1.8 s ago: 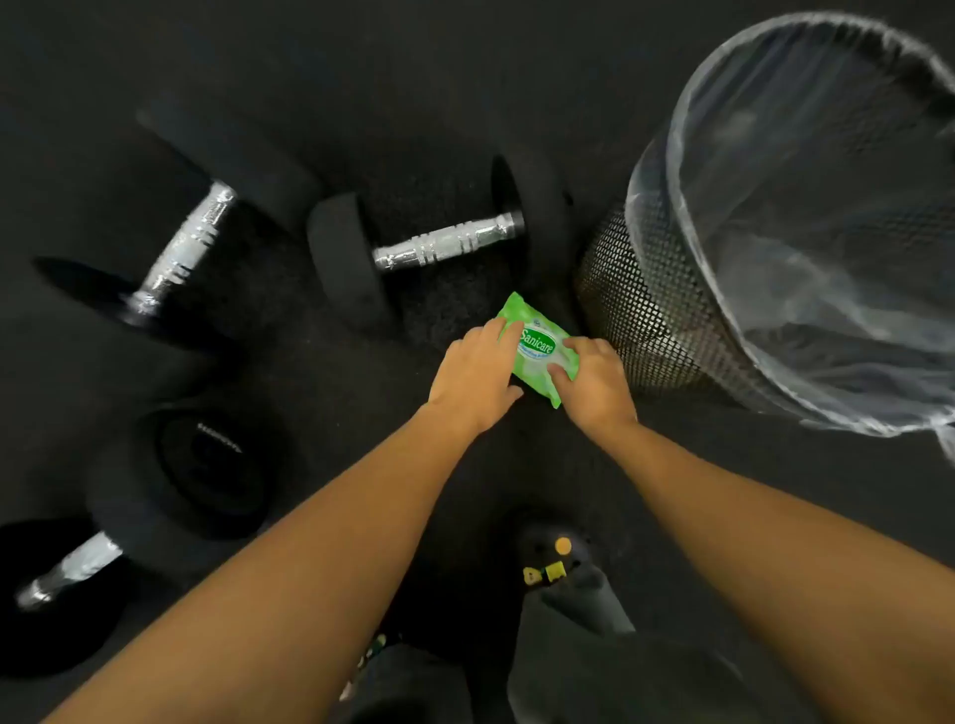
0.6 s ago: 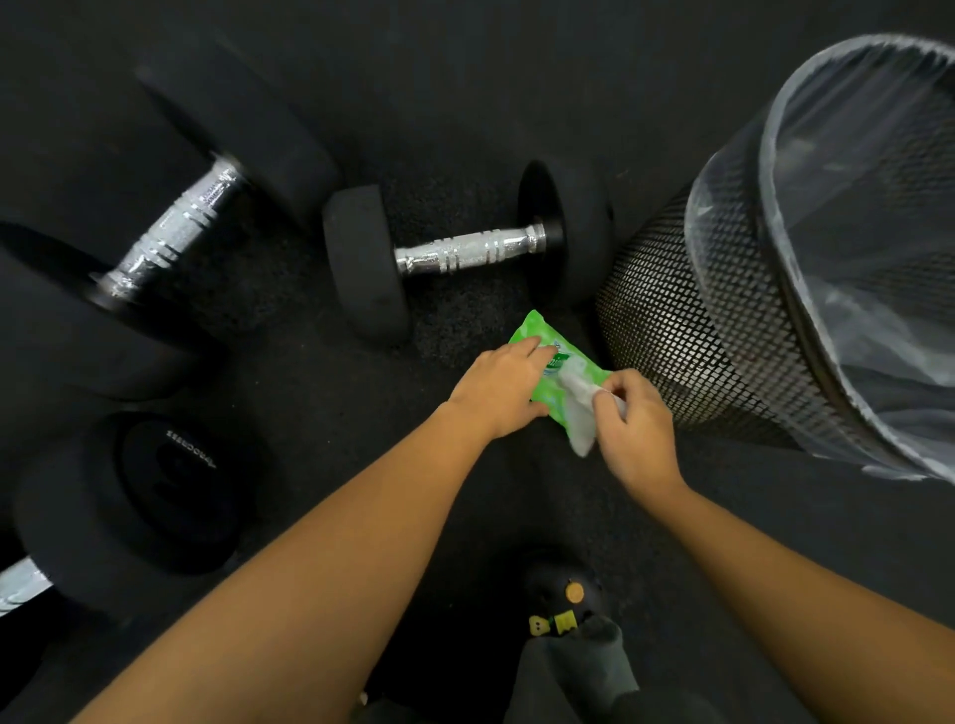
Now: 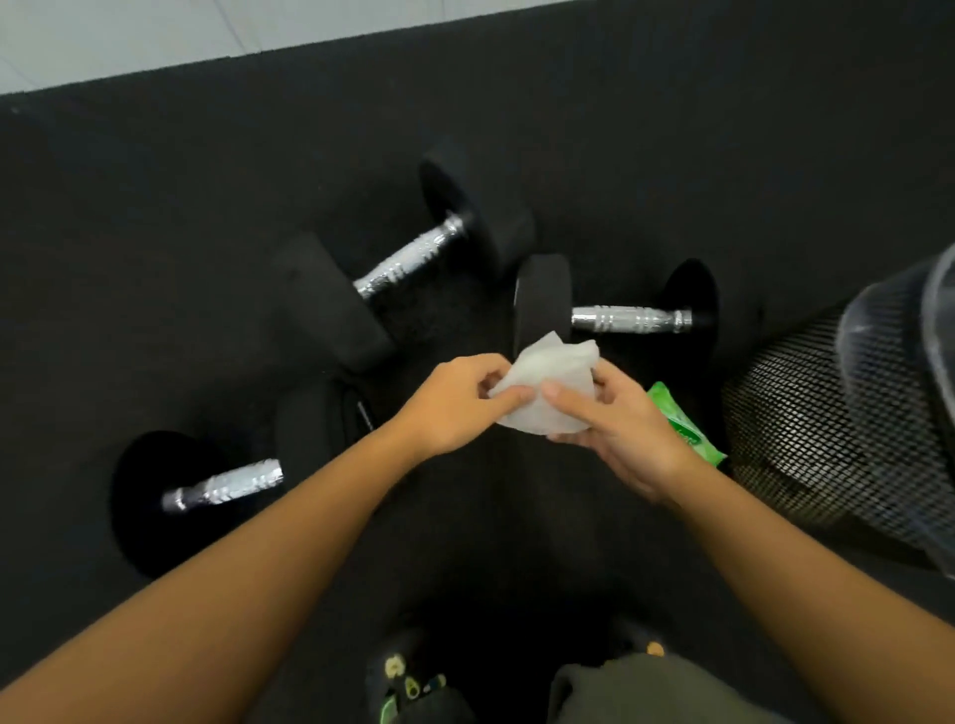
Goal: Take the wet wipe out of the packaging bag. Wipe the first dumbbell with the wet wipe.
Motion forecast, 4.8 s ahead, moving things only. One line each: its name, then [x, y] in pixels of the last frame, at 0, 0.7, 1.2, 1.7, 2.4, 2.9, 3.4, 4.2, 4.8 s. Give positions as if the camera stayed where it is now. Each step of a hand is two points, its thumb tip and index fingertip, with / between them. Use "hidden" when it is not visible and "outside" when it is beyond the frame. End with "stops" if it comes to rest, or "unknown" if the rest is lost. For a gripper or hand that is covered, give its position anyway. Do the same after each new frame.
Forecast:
white wet wipe: [548, 385] [271, 523] [233, 432] [86, 512] [93, 546] [97, 566] [207, 494] [200, 502] [197, 493]
left hand: [535, 389]/[523, 397] [274, 548]/[219, 520] [211, 594]/[153, 464] outside [61, 543]/[42, 537] [81, 567]/[57, 578] [66, 539]/[69, 533] [105, 528]/[74, 481] [108, 526]/[77, 479]
right hand: [545, 383]/[539, 370] [181, 449]/[235, 459] [204, 423]/[206, 392] [63, 497]/[69, 441] [104, 515]/[57, 525] [91, 558]/[94, 525] [188, 497]/[187, 490] [204, 522]/[171, 482] [197, 518]/[186, 477]

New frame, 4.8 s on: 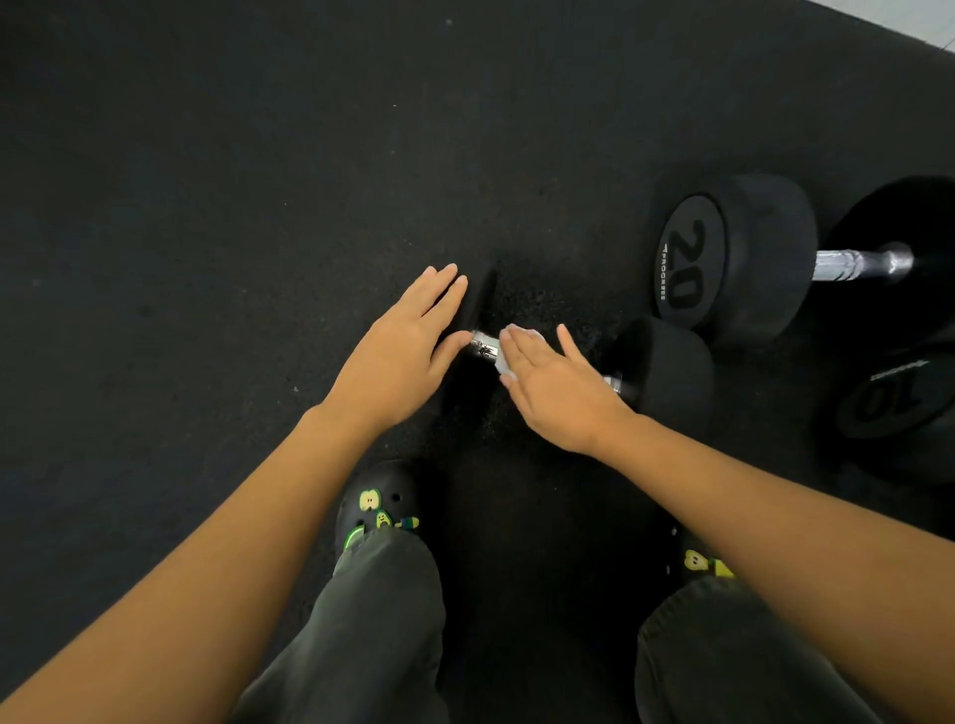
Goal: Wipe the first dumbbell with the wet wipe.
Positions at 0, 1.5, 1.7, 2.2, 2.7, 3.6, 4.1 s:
right hand: [506, 373]/[503, 327] [483, 372]/[486, 322] [503, 377]/[503, 326] [499, 379]/[497, 327] [504, 370]/[504, 319] [525, 365]/[518, 319] [544, 373]/[537, 340]

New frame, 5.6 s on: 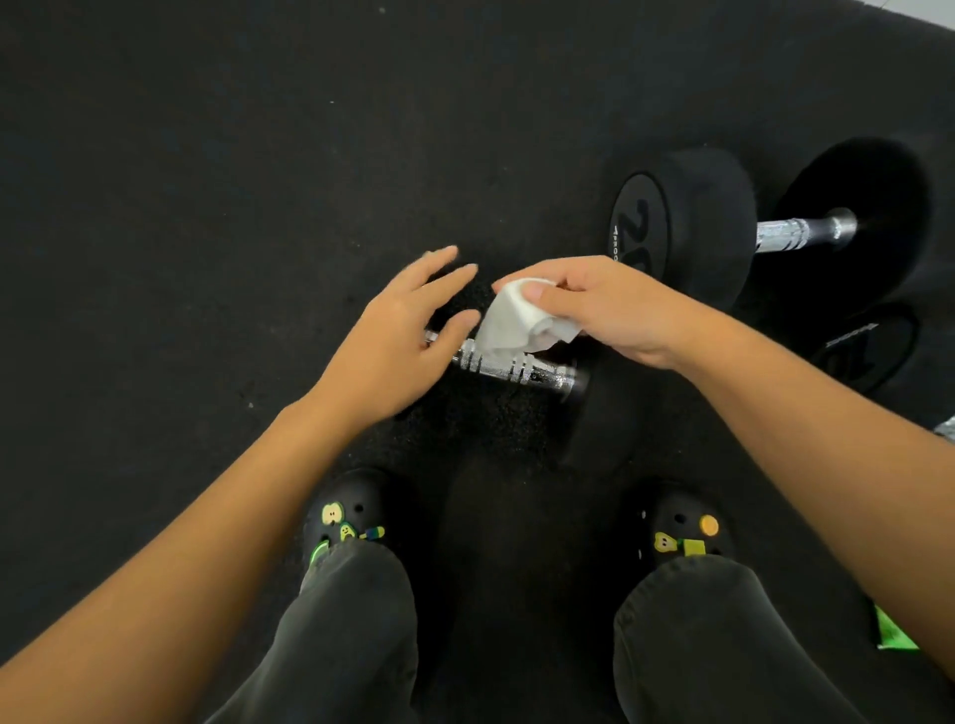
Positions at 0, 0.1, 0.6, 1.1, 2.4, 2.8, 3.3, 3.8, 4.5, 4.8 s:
white wet wipe: [522, 319] [526, 317] [522, 349] [520, 372] [557, 380] stops
left hand: [469, 308]/[473, 255] [502, 308]/[509, 261] [514, 335]/[527, 314] [530, 382]/[520, 362] [558, 372]/[557, 365] [552, 388]/[554, 369] [530, 387]/[540, 367] [570, 390]/[565, 350] [537, 398]/[537, 369] [549, 387]/[542, 378]
right hand: [520, 290]/[491, 291] [517, 290]/[495, 287] [585, 297]/[582, 275] [584, 306]/[588, 287] [581, 302]/[583, 292] [583, 303]/[584, 294] [582, 301]/[584, 293] [583, 299]/[580, 295] [587, 304]/[587, 286] [590, 305]/[588, 284]

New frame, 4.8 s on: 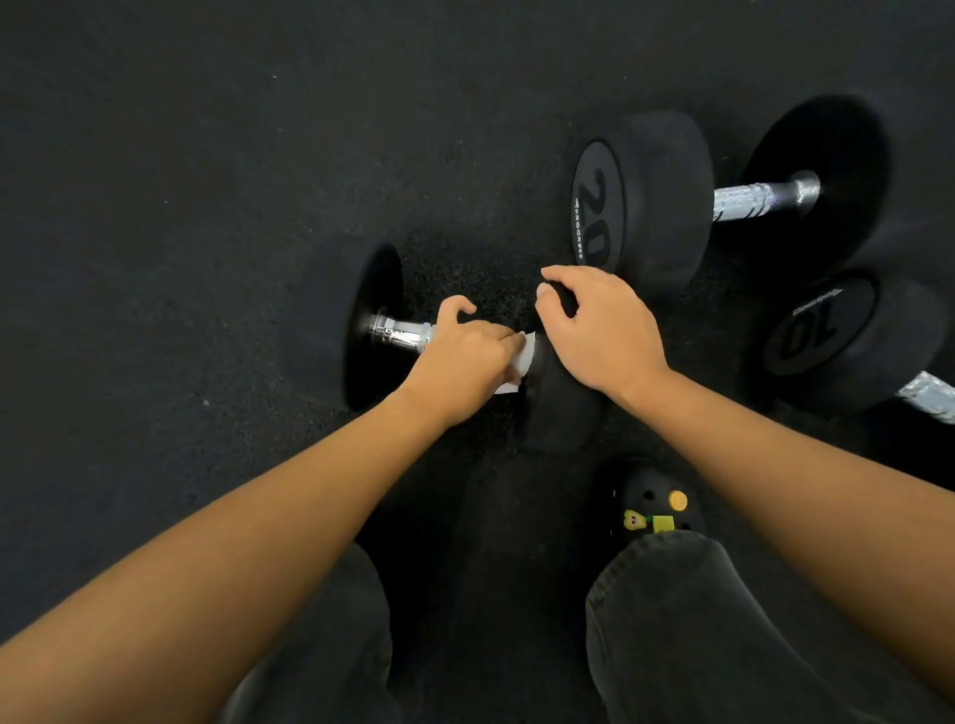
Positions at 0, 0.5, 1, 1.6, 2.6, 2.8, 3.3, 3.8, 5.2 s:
white wet wipe: [518, 361] [472, 393] [426, 354] [431, 319] [403, 328] [424, 338] [452, 329] [485, 329] [436, 393]
left hand: [511, 369]/[504, 360] [485, 378]/[482, 361] [424, 335]/[433, 311] [322, 277]/[328, 242] [334, 282]/[336, 243] [333, 285]/[335, 246] [335, 285]/[335, 246] [337, 277]/[338, 243] [423, 400]/[433, 386]
right hand: [544, 281]/[544, 260] [541, 283]/[550, 260] [412, 344]/[417, 317] [413, 327]/[410, 297] [439, 380]/[422, 359] [465, 401]/[434, 366] [471, 374]/[463, 339] [498, 367]/[477, 307] [508, 336]/[477, 296]

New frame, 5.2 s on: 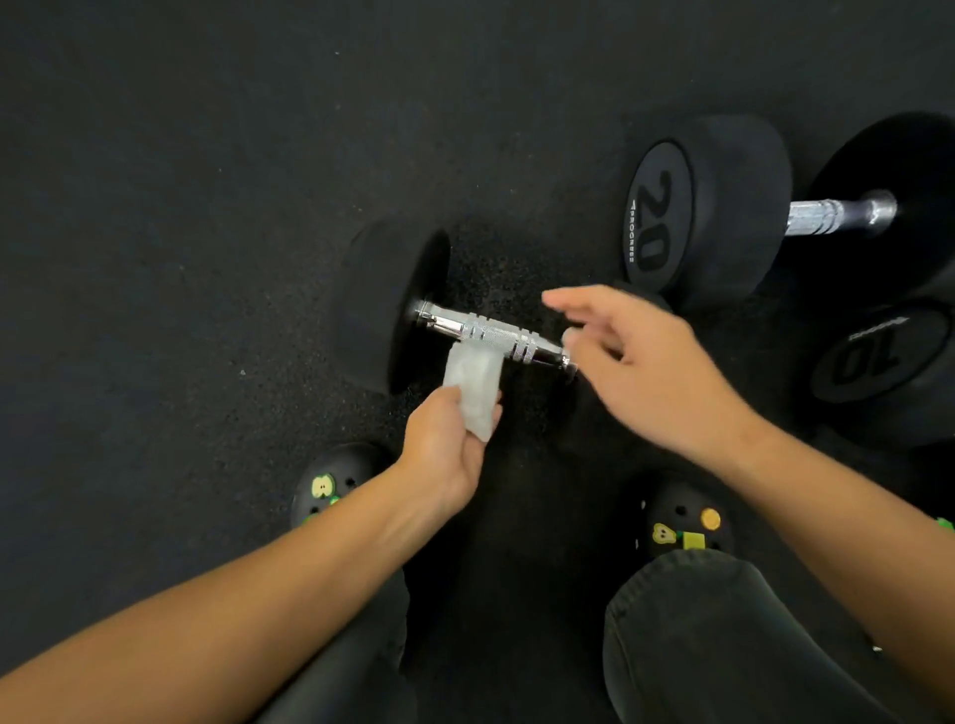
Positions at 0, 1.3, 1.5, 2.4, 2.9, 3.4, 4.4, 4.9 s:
white wet wipe: [476, 385] [489, 329] [453, 318] [492, 329] [500, 332] [543, 360] [556, 349] [557, 345]
left hand: [464, 391]/[472, 377] [460, 332]/[491, 307] [459, 339]/[454, 350] [492, 352]/[483, 355] [479, 338]/[512, 337] [535, 392]/[557, 353] [567, 356]/[572, 358] [580, 343]/[573, 357]
right hand: [565, 333]/[536, 290] [596, 276]/[600, 266] stops

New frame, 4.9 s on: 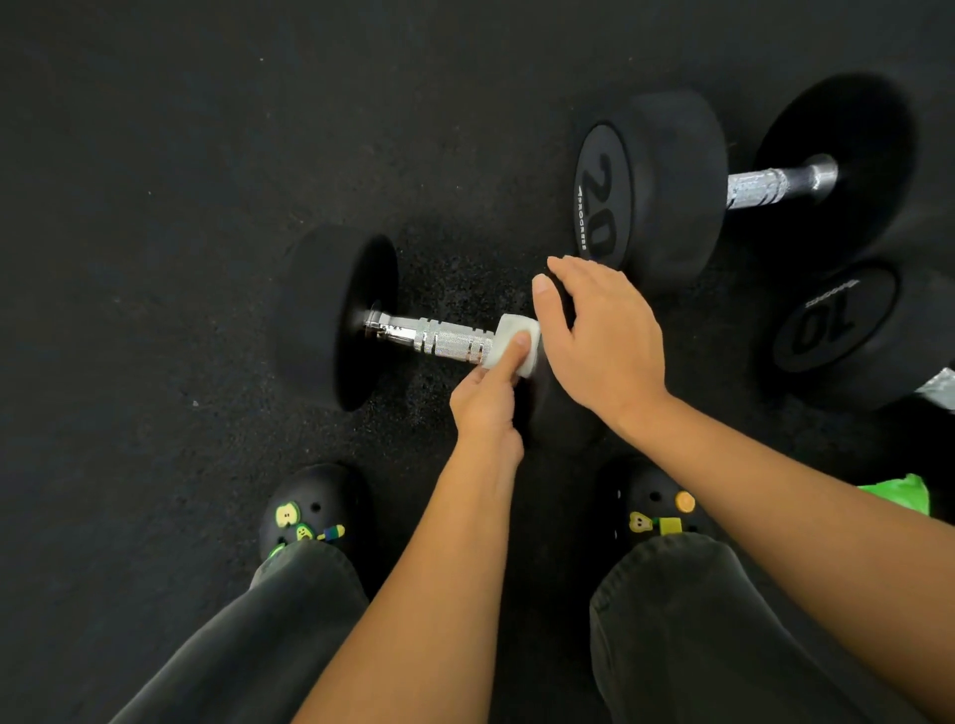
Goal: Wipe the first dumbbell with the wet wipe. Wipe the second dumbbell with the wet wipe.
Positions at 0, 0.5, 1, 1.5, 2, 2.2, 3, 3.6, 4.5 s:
white wet wipe: [513, 343] [488, 339] [474, 362] [479, 397] [621, 365] [790, 373] hidden outside [719, 163]
left hand: [535, 339]/[532, 353] [498, 335]/[497, 346] [485, 358]/[480, 359] [487, 387]/[487, 392] [618, 373]/[620, 326] [796, 405]/[718, 247] unknown
right hand: [544, 275]/[550, 256] [545, 274]/[552, 254] [546, 275]/[553, 258] [543, 283]/[550, 268] [638, 337]/[603, 311] [823, 380]/[799, 289] unknown

